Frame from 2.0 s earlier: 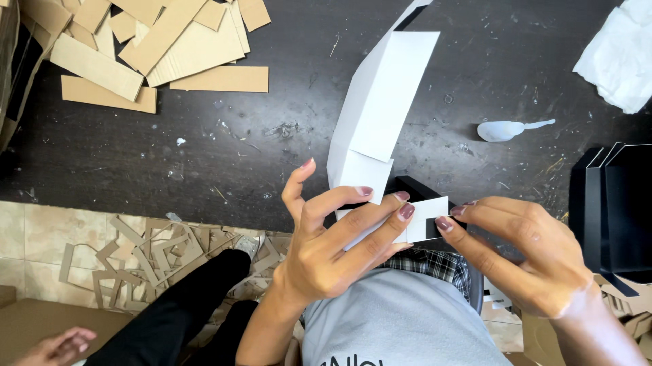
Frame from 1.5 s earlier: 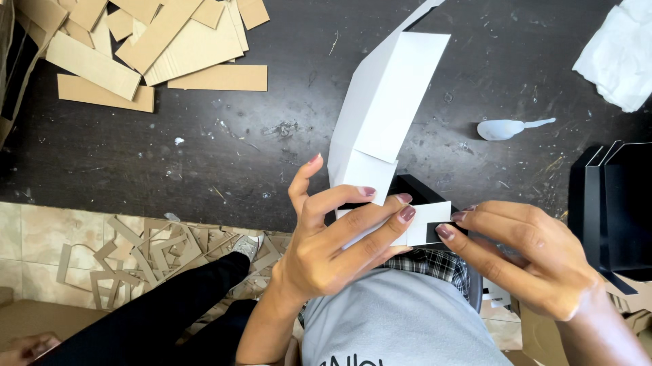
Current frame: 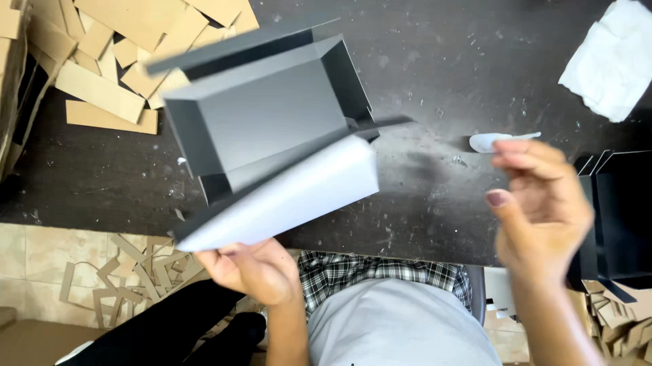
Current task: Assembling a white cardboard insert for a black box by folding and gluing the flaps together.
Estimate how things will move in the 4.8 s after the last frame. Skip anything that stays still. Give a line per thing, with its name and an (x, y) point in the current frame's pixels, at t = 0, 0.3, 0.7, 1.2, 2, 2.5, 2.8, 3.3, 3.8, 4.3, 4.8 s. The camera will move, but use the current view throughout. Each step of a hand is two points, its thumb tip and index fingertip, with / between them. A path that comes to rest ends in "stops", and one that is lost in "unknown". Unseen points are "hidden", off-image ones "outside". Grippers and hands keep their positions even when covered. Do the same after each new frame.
black and white folding cardboard box: (280, 147) (331, 126) (414, 129) (400, 147) (427, 120) (434, 116) (432, 119) stops
small glue bottle with long nozzle: (491, 142) (491, 142) (491, 142) (491, 142) (558, 189) (527, 220) stops
left hand: (248, 238)/(204, 227) (292, 225)/(252, 203) (317, 226)/(309, 194) (381, 262)/(387, 223) (399, 226)/(411, 197) (393, 219)/(411, 196) stops
right hand: (481, 192)/(500, 160) (398, 215)/(422, 142) (471, 192)/(463, 144) (463, 200)/(462, 171) (554, 179)/(563, 167) (545, 202)/(523, 200) (551, 205)/(515, 202) (543, 207)/(511, 203) (551, 210)/(512, 204) (561, 209)/(513, 206) (561, 205)/(518, 203)

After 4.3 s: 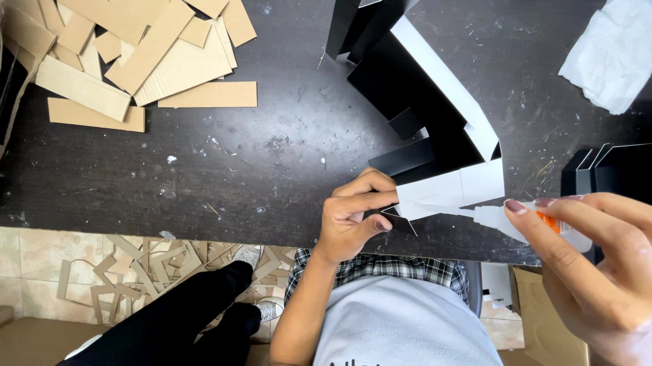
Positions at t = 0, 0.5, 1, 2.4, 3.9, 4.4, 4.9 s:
black and white folding cardboard box: (430, 118) (431, 118) (423, 112) (419, 115) (408, 118) (412, 114) (414, 119)
small glue bottle with long nozzle: (524, 223) (525, 223) (565, 155) (502, 120) stops
left hand: (388, 224)/(406, 200) (390, 222)/(407, 199) (375, 217)/(393, 195) (367, 219)/(385, 192) (371, 223)/(387, 195) (374, 233)/(368, 208) (373, 213)/(367, 210)
right hand: (563, 209)/(513, 206) (563, 204)/(519, 203) (547, 160)/(565, 144) (564, 145)/(629, 116) (421, 226)/(425, 199) (421, 201)/(416, 176) (404, 212)/(407, 185)

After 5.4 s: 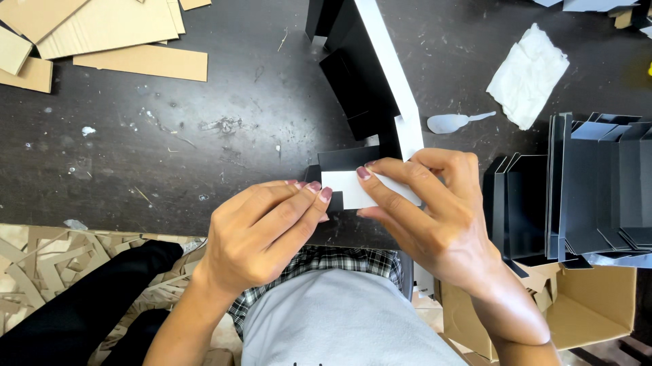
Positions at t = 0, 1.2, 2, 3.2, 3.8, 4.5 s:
black and white folding cardboard box: (377, 108) (376, 110) (381, 113) (340, 95) (321, 83) (292, 82)
left hand: (324, 203)/(324, 200) (325, 200)/(325, 202) (342, 202)/(337, 207) (312, 201)/(331, 183) (322, 209)/(323, 176) (326, 217)/(315, 184)
right hand: (357, 203)/(365, 175) (358, 204)/(363, 174) (369, 208)/(373, 180) (335, 196)/(342, 186) (328, 195)/(339, 188) (317, 197)/(324, 187)

